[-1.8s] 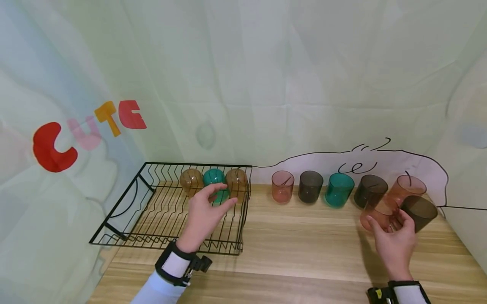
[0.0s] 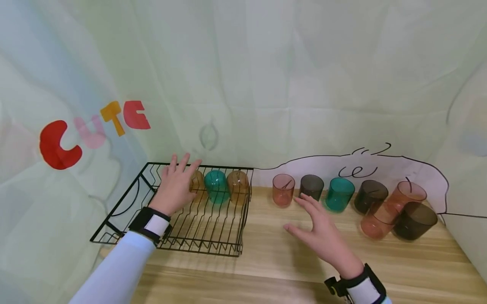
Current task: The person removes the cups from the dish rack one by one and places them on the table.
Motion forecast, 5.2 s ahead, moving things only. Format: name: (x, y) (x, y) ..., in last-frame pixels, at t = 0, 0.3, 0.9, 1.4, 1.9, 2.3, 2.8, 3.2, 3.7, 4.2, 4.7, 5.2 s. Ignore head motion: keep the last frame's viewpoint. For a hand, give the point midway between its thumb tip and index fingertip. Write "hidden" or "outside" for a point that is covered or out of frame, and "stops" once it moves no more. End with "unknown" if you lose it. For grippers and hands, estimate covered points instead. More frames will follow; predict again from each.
translucent amber cup: (197, 183) (197, 183) (197, 183) (194, 183) (183, 184) (189, 175) (230, 177) (247, 181) (266, 191) (270, 196) (273, 199) (275, 205)
left hand: (191, 177) (190, 180) (193, 179) (188, 182) (176, 182) (184, 172) (218, 178) (238, 182) (254, 191) (258, 196) (263, 203) (266, 211)
right hand: (280, 210) (275, 214) (272, 220) unknown

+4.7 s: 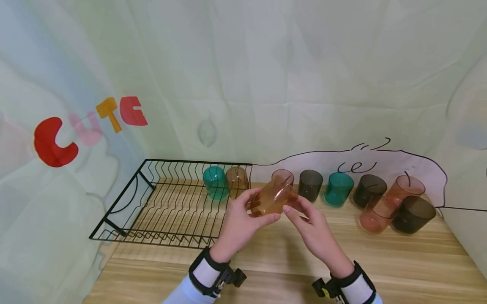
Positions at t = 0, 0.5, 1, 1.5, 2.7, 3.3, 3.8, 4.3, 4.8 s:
translucent amber cup: (272, 196) (274, 202) (278, 203) (279, 204) (342, 210) (345, 209) stops
left hand: (262, 200) (265, 207) (268, 210) (269, 211) (248, 200) (247, 203) (234, 193) (206, 176) (210, 178)
right hand: (277, 198) (276, 199) (273, 200) (274, 202) (335, 207) (339, 208) (341, 209) (344, 202) (288, 203)

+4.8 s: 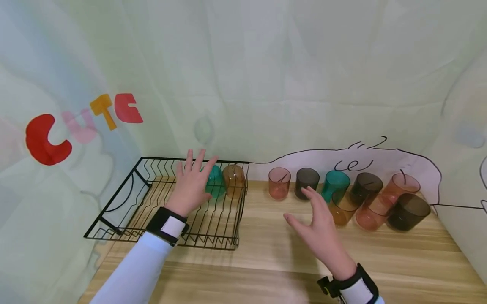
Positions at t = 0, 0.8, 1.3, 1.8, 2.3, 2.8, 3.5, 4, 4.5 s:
translucent teal cup: (215, 182) (215, 182) (211, 183) (205, 181) (216, 169) (234, 174) (264, 184) (266, 190) (270, 194)
left hand: (207, 176) (211, 179) (203, 182) (196, 179) (202, 173) (224, 176) (254, 186) (258, 191) (260, 201)
right hand: (285, 201) (266, 212) (268, 212) (278, 204) (290, 196) (292, 195) (271, 201) (272, 201) (274, 197)

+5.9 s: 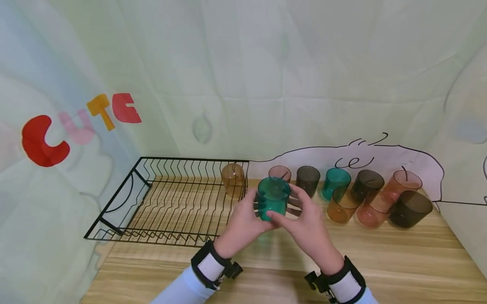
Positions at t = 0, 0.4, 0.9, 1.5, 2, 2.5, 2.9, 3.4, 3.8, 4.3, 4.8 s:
translucent teal cup: (272, 199) (272, 200) (288, 196) (304, 202) stops
left hand: (265, 206) (265, 206) (257, 202) (252, 201) (251, 205) (239, 197) (224, 177) (224, 175) (228, 174) (231, 175) (226, 177)
right hand: (267, 197) (267, 198) (282, 195) (298, 201) (300, 200) (302, 198) (299, 194) (270, 206) (256, 221) (259, 223) (261, 222)

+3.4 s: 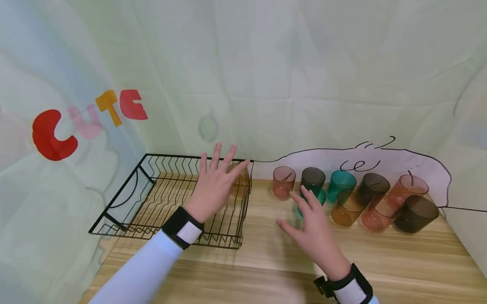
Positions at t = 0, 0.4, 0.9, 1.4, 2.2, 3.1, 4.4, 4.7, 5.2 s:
translucent amber cup: (240, 179) (240, 179) (240, 179) (241, 179) (228, 184) (253, 185) (272, 195) (274, 199) (277, 202)
left hand: (229, 174) (232, 173) (236, 175) (231, 176) (215, 182) (240, 187) (261, 199) (264, 204) (266, 208)
right hand: (275, 207) (260, 221) (263, 223) (264, 222) (269, 217) (275, 206) (275, 201) stops

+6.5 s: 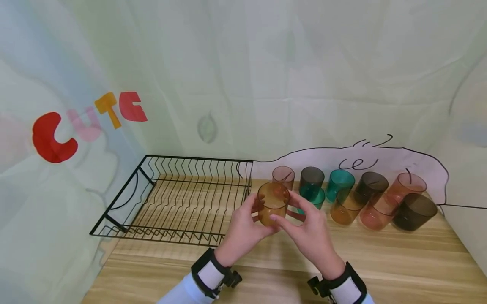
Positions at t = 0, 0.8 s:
left hand: (265, 211) (248, 206)

